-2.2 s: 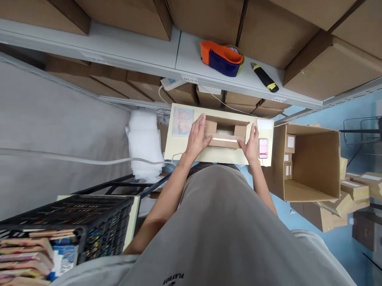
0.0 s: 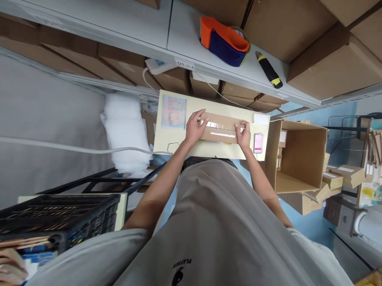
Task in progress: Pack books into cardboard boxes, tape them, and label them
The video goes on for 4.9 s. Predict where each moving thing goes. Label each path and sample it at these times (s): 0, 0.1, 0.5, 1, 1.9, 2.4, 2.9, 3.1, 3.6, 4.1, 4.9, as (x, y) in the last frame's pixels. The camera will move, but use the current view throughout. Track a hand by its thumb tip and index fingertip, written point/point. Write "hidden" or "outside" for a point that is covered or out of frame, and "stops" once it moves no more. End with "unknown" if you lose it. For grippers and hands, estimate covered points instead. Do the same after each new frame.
small cardboard box: (220, 128) (220, 129) (220, 133) (215, 135) stops
orange and blue tape dispenser: (224, 41) (224, 41) (224, 41) (224, 41) (224, 41) (223, 38) (224, 115) (225, 125) (232, 133) (228, 135) (231, 142)
left hand: (208, 118)/(206, 110) (208, 118)/(206, 111) (208, 122)/(206, 115) (202, 125)/(197, 121) (204, 110)/(201, 100) (209, 84)/(213, 75) (213, 139)/(212, 133) (216, 148)/(215, 141) (222, 158)/(223, 150) (219, 150)/(217, 139) (221, 153)/(219, 147)
right hand: (236, 124)/(239, 123) (237, 124)/(239, 124) (235, 131)/(238, 132) (231, 130)/(231, 130) (238, 109)/(238, 104) (226, 55)/(232, 44) (221, 130)/(216, 119) (224, 140)/(215, 128) (225, 152)/(217, 142) (219, 143)/(218, 137) (223, 153)/(228, 145)

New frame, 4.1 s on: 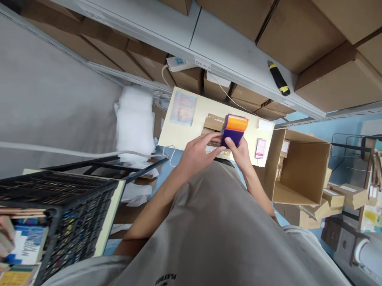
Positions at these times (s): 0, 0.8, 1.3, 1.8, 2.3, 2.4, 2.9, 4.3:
orange and blue tape dispenser: (234, 131) (237, 136) (241, 139) (245, 142) (248, 142) (247, 143) (235, 151) (218, 132)
left hand: (223, 144)/(223, 135) (227, 142)/(225, 138) (226, 141)/(227, 140) (227, 143)/(234, 139) (227, 147)/(245, 122) (226, 150)/(240, 120) (209, 137)/(199, 120) (199, 128)/(190, 117)
right hand: (225, 137)/(224, 133) (226, 149)/(232, 142) (233, 151)/(237, 146) (236, 153)/(238, 148) (238, 152)/(239, 151) (238, 152)/(239, 149) (236, 159)/(239, 154) (215, 139)/(226, 138)

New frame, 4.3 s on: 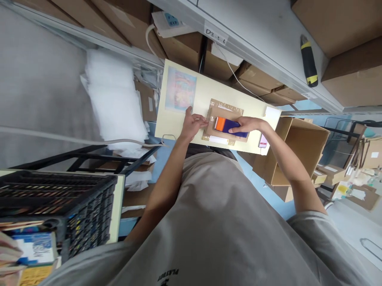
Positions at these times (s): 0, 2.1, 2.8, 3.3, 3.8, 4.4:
small cardboard box: (223, 122) (238, 129) (237, 128) (237, 129) (235, 130) (241, 142)
orange and blue tape dispenser: (230, 127) (271, 140) (266, 139) (264, 141) (259, 142) (281, 62)
left hand: (205, 119)/(191, 103) (215, 139)/(222, 110) (217, 138)/(220, 107) (218, 138)/(223, 108) (217, 139)/(222, 109) (270, 109)/(283, 65)
right hand: (227, 135)/(237, 133) (270, 147)/(272, 148) (262, 145)/(266, 145) (261, 147)/(262, 146) (253, 145)/(254, 144) (279, 82)/(282, 68)

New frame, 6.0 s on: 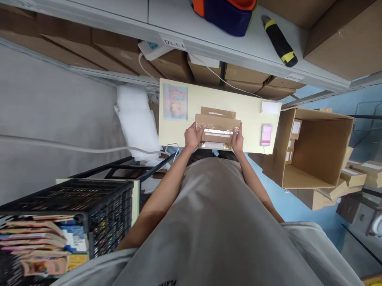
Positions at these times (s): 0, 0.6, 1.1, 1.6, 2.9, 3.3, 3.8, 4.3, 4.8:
small cardboard box: (217, 130) (221, 108) (218, 113) (219, 113) (215, 111) stops
left hand: (205, 126)/(201, 126) (201, 124)/(199, 114) (196, 131)/(197, 124) (192, 106)/(196, 107) (208, 128)/(207, 116) (212, 132)/(212, 119) (220, 130)/(218, 120) (226, 127)/(224, 115) (227, 117)/(225, 112)

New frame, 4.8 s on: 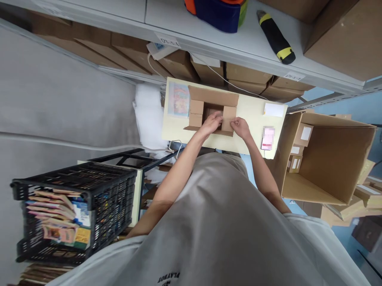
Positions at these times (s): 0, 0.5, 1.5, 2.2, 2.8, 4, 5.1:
small cardboard box: (212, 112) (214, 116) (209, 120) (203, 115) (201, 116) (206, 117) (201, 114)
book in translucent wrap: (178, 100) (178, 100) (178, 100) (173, 100) (177, 102) hidden (195, 122)
left hand: (223, 117)/(224, 112) (223, 120)/(225, 116) (188, 124)/(187, 115) (170, 104)/(167, 101) (174, 110)/(173, 107) unknown
right hand: (231, 123)/(231, 123) (231, 121)/(237, 120) (220, 130)/(236, 120) (223, 130)/(227, 131) (215, 131)/(224, 130) (232, 125)/(234, 125) (233, 124)/(235, 122)

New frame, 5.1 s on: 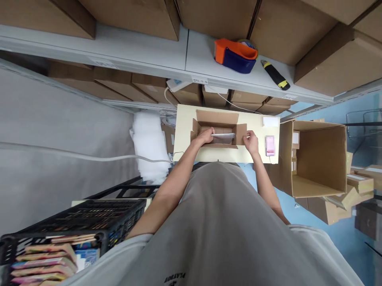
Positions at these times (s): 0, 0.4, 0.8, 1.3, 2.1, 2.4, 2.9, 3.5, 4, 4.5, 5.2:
small cardboard box: (218, 130) (217, 129) (216, 129) (217, 127) (216, 132) (216, 131) (220, 133) (212, 139) stops
orange and blue tape dispenser: (236, 56) (236, 56) (236, 56) (236, 56) (236, 56) (236, 56) (236, 56) (234, 54) (215, 96) (207, 122) (217, 129)
book in translucent wrap: (222, 136) (210, 132) (210, 132) (210, 132) hidden hidden hidden hidden hidden hidden hidden
left hand: (211, 139)/(215, 135) (203, 133)/(202, 123) (207, 139)/(203, 130) (206, 127)/(196, 107) (199, 131)/(199, 127) (199, 131)/(198, 126) (203, 132)/(201, 126) (210, 85)/(217, 73) (205, 119)/(206, 114) (194, 134)/(190, 123) (189, 138)/(192, 135)
right hand: (244, 135)/(244, 134) (242, 134)/(243, 133) (225, 149)/(229, 136) (233, 135)/(240, 118) (236, 133)/(233, 133) (235, 133)/(233, 133) (240, 130)/(239, 129) (234, 63)/(238, 50) (211, 107)/(214, 100) (203, 136)/(209, 126) (225, 143)/(221, 132)

